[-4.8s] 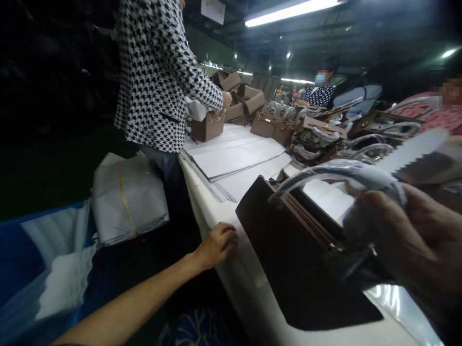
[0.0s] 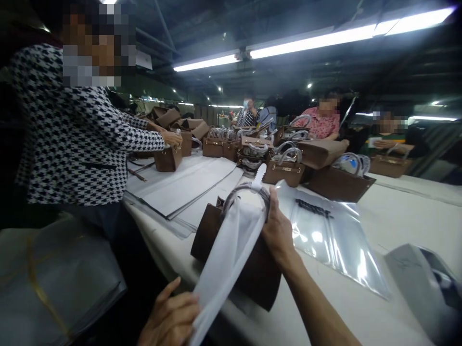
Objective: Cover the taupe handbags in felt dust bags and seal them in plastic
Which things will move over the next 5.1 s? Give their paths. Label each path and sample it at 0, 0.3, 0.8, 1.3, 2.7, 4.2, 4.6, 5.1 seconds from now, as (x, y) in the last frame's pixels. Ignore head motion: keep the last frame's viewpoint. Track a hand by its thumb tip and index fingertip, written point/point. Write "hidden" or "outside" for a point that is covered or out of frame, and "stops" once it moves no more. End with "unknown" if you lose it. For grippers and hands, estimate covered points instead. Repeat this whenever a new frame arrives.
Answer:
taupe handbag with wrapped handles: (242, 258) (246, 250) (273, 256) (288, 252) (285, 245) (281, 251) (281, 246) (275, 244)
white felt wrapping sheet: (231, 245) (228, 208) (282, 186) (300, 193) (298, 231) (297, 241) (291, 244) (288, 242)
left hand: (188, 325)/(199, 330) (213, 287)/(217, 277) (262, 280)/(260, 280) (287, 263)/(286, 264) (315, 263)/(320, 259) (308, 293)/(320, 294) (297, 292)/(314, 296) (295, 288)/(314, 297)
right hand: (262, 213)/(272, 187) (264, 204)/(273, 183) (286, 223)/(285, 209) (315, 219)/(314, 203) (316, 276)/(312, 272) (341, 309)/(326, 291) (342, 325)/(325, 302) outside

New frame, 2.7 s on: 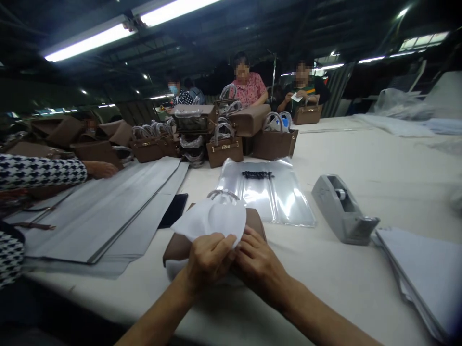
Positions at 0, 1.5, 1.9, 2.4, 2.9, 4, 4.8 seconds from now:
white felt wrapping sheet: (213, 223) (220, 232) (213, 239) (210, 238) (211, 239) (212, 241) (218, 240)
left hand: (233, 250)/(236, 243) (233, 283)/(245, 276) (219, 292)/(237, 284) (216, 289)/(238, 285) (218, 286)/(240, 281) (228, 295)/(234, 293) (230, 304)/(240, 297)
right hand: (232, 265)/(230, 262) (264, 281)/(245, 274) (266, 297)/(245, 287) (371, 207)/(370, 207) (375, 223)/(381, 228) (242, 294)/(253, 285) (245, 272)/(251, 248)

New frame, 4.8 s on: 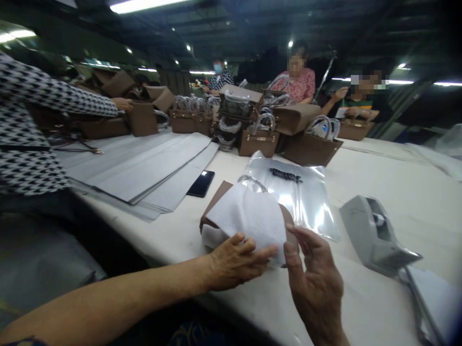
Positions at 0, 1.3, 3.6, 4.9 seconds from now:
taupe handbag with wrapped handles: (247, 219) (243, 228) (250, 222) (255, 223)
white felt wrapping sheet: (251, 216) (245, 224) (250, 220) (254, 222)
left hand: (256, 269)/(266, 267) (214, 224)/(216, 222) (215, 234)/(221, 217) (221, 246)/(224, 233)
right hand: (288, 246)/(294, 229) (221, 241)/(206, 225) (342, 252)/(343, 246) (239, 273)/(241, 266)

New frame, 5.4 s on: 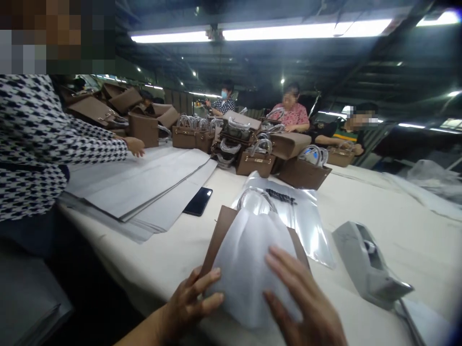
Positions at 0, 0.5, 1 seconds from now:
taupe handbag with wrapped handles: (254, 269) (259, 302) (259, 304)
white felt wrapping sheet: (253, 264) (255, 290) (252, 306)
left hand: (207, 296)/(219, 300) (188, 298)/(200, 287) (243, 258)/(235, 241)
right hand: (268, 289)/(264, 258) (298, 285)/(305, 266) (308, 299)/(265, 250)

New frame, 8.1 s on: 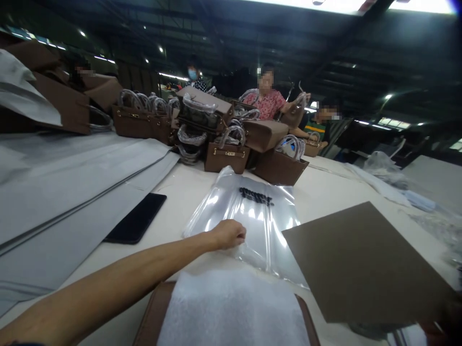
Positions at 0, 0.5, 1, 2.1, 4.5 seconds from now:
grey and white cardboard sheet: hidden hidden (363, 303) (335, 307) hidden
clear plastic bag with black print: (249, 221) (251, 225) (254, 227) (255, 229) (239, 228)
left hand: (241, 241)/(239, 244) (242, 243)/(239, 243) (246, 231)/(246, 234) (263, 219)/(249, 218) (256, 229)/(250, 231)

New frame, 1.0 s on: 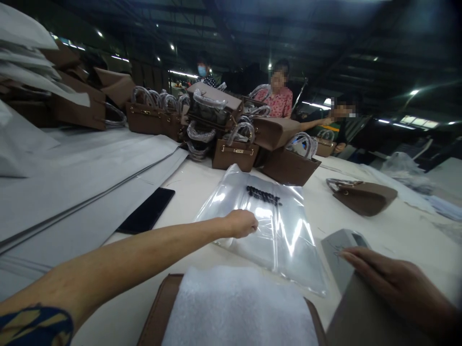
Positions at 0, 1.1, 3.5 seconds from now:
grey and white cardboard sheet: (379, 312) (347, 314) hidden
clear plastic bag with black print: (261, 226) (263, 228) (247, 226)
left hand: (254, 229)/(253, 232) (271, 218)/(258, 217) (264, 228)/(258, 229)
right hand: (332, 261)/(325, 250) (340, 235)/(341, 219) (280, 227)/(277, 224)

